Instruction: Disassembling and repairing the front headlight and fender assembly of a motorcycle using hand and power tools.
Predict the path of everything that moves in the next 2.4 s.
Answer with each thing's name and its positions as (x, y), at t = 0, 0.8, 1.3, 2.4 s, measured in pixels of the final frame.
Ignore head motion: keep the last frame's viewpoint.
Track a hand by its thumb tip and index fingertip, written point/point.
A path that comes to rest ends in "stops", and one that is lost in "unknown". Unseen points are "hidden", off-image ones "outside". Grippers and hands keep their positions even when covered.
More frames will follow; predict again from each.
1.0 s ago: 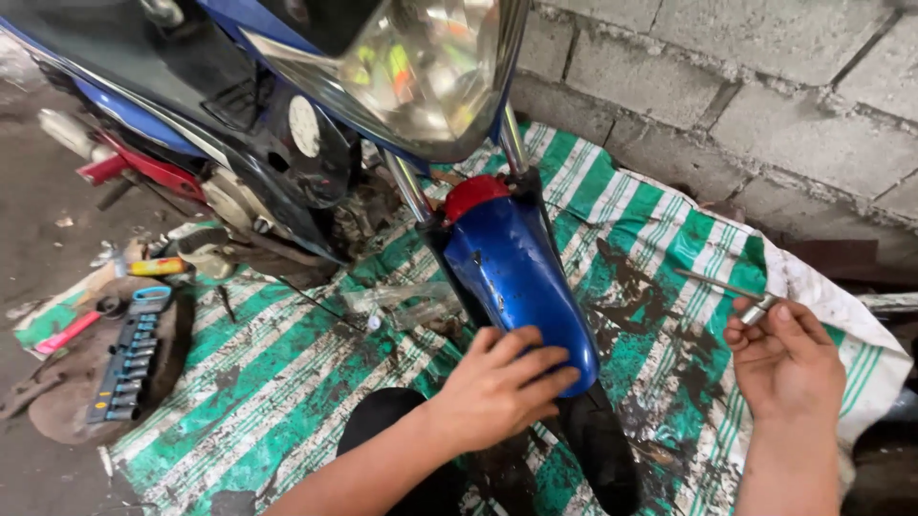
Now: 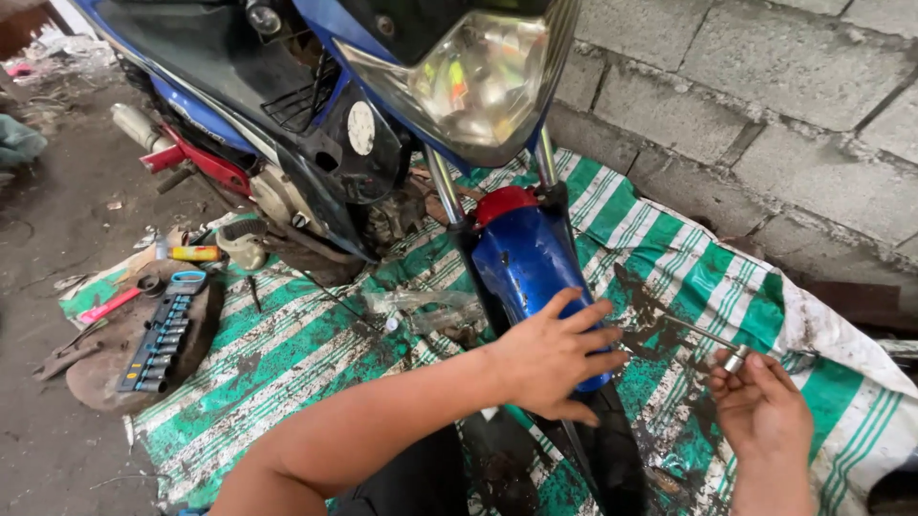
metal socket wrench with thin handle: (717, 345) (727, 346) (726, 353) (700, 382)
left hand: (596, 427)/(625, 356) (628, 401)/(619, 368) (490, 292)/(493, 278) (590, 390)/(587, 373)
right hand: (748, 359)/(750, 359) (759, 358)/(760, 361) (759, 367)/(762, 365) (730, 392)/(737, 395)

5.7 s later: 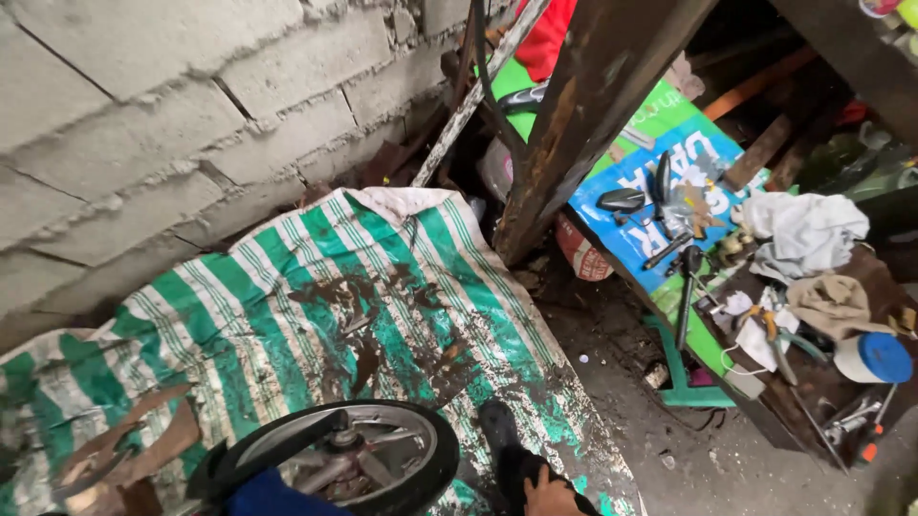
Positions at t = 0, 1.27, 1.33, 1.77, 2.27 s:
right hand: (522, 507)/(524, 477) outside outside (482, 515)/(468, 500) (487, 505)/(475, 487)

